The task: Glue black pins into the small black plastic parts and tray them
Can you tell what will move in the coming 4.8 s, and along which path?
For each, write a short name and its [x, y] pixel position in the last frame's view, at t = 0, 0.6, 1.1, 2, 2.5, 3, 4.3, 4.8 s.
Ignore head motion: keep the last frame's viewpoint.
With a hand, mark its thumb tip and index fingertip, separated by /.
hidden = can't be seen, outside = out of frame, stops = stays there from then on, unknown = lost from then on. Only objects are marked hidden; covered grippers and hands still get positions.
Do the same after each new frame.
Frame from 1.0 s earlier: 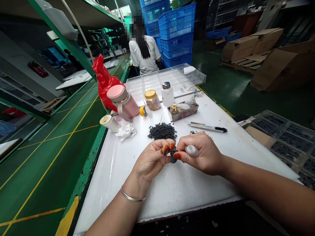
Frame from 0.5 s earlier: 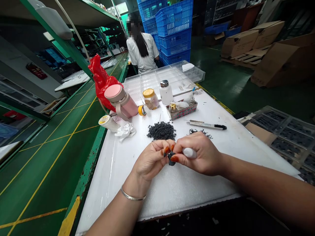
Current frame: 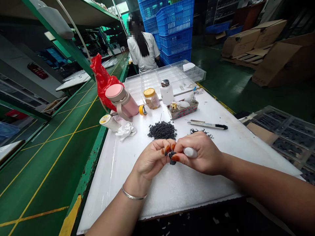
small black plastic part: [172, 157] [174, 156] [172, 150] [173, 142] [171, 138] [169, 140] [166, 140] [166, 137]
small white glue bottle: [190, 153] [188, 152] [188, 145] [190, 135] [186, 130] [183, 134] [178, 134] [177, 132]
left hand: [171, 151]/[168, 152] [172, 149]/[168, 151] [169, 144]/[167, 141] [169, 147]/[173, 137] [176, 148]/[171, 131] [172, 145]/[168, 134] unknown
right hand: [172, 160]/[180, 161] [177, 155]/[182, 160] [172, 151]/[181, 153] [172, 142]/[182, 147] [173, 136]/[181, 142] [169, 141]/[177, 145] [165, 142]/[175, 145] [167, 143]/[173, 138]

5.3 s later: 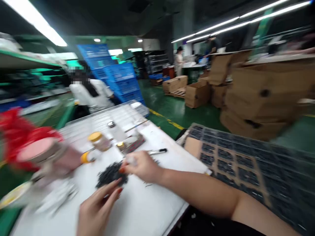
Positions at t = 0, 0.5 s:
small black plastic part: [123, 178] [127, 166]
small white glue bottle: [132, 161] [143, 158]
right hand: [120, 172]/[122, 171] [130, 164]/[133, 162]

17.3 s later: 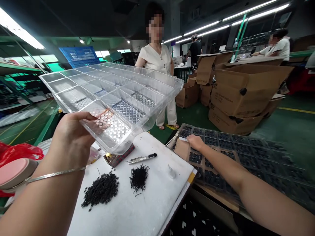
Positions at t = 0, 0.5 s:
clear plastic compartment tray: [113, 97] [125, 96]
left hand: [96, 117]/[97, 113] [103, 116]/[104, 111]

